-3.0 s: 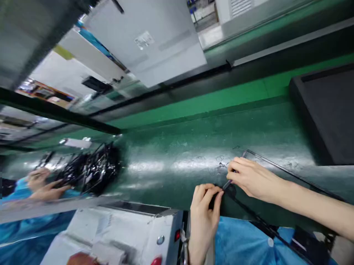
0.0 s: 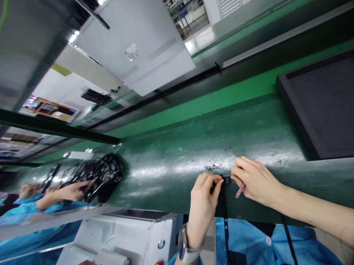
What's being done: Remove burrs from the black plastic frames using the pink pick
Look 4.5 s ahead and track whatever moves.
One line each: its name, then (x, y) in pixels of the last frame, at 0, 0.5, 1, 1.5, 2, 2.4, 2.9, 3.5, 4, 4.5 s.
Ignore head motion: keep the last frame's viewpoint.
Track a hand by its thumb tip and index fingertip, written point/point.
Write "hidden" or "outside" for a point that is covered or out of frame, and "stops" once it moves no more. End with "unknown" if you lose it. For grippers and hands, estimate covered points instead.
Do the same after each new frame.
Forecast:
left hand: (218, 180)/(221, 183) (219, 180)/(223, 183) (218, 179)/(220, 181) (214, 189)/(216, 192) (219, 182)/(222, 182) (217, 213)/(222, 218) (219, 194)/(223, 196) (219, 191)/(225, 194) (215, 190)/(218, 194) (218, 193)/(226, 194)

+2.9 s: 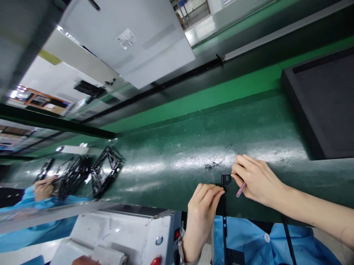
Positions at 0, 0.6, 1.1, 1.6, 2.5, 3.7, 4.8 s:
black plastic frame: (257, 222) (257, 221) (257, 221) (258, 223) (257, 221) (256, 222) (254, 214)
pink pick: (242, 189) (241, 190) (242, 189) (241, 189) (241, 190) (243, 187) (245, 176)
left hand: (219, 192)/(223, 194) (219, 188)/(225, 192) (215, 188)/(218, 192) (218, 191)/(226, 192) (217, 190)/(222, 196) (211, 209)/(217, 214) (222, 208)/(226, 215)
right hand: (238, 172)/(238, 179) (238, 172)/(239, 180) (237, 171)/(238, 178) (237, 173)/(237, 178) (238, 173)/(237, 178) (238, 169)/(238, 175) (247, 159)/(244, 166)

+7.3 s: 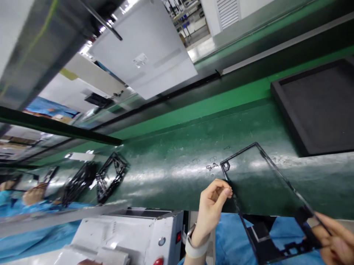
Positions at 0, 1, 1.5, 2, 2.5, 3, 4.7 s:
black plastic frame: (268, 202) (281, 200) (282, 197) (306, 204) (312, 200) (307, 197) hidden
left hand: (228, 187)/(228, 192) (235, 189)/(241, 189) (243, 211)/(250, 207) (258, 222)/(262, 225) (250, 212)/(253, 219) (257, 230)/(262, 224) (212, 155)/(219, 143)

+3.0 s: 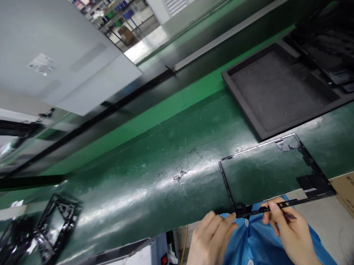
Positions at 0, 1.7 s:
left hand: (231, 226)/(236, 218) (174, 164)/(178, 149)

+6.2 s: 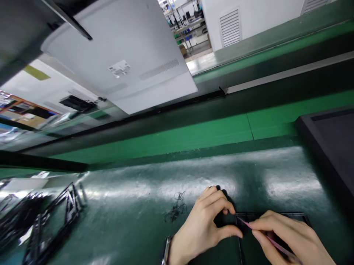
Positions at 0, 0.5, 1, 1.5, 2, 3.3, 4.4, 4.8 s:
right hand: (260, 230)/(251, 234) (262, 228)/(250, 238) (262, 227)/(250, 233) (264, 226)/(250, 233) (262, 226)/(247, 230) (264, 225)/(246, 232) (267, 226)/(247, 231) (264, 225)/(245, 231)

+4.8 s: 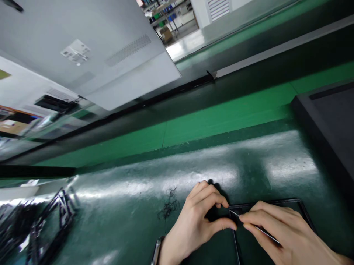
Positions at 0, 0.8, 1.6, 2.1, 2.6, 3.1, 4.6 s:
right hand: (258, 218)/(239, 224) (258, 219)/(239, 224) (257, 219)/(241, 224) (259, 228)/(239, 228) (259, 225)/(241, 229) (256, 220)/(240, 227) (258, 220)/(240, 229)

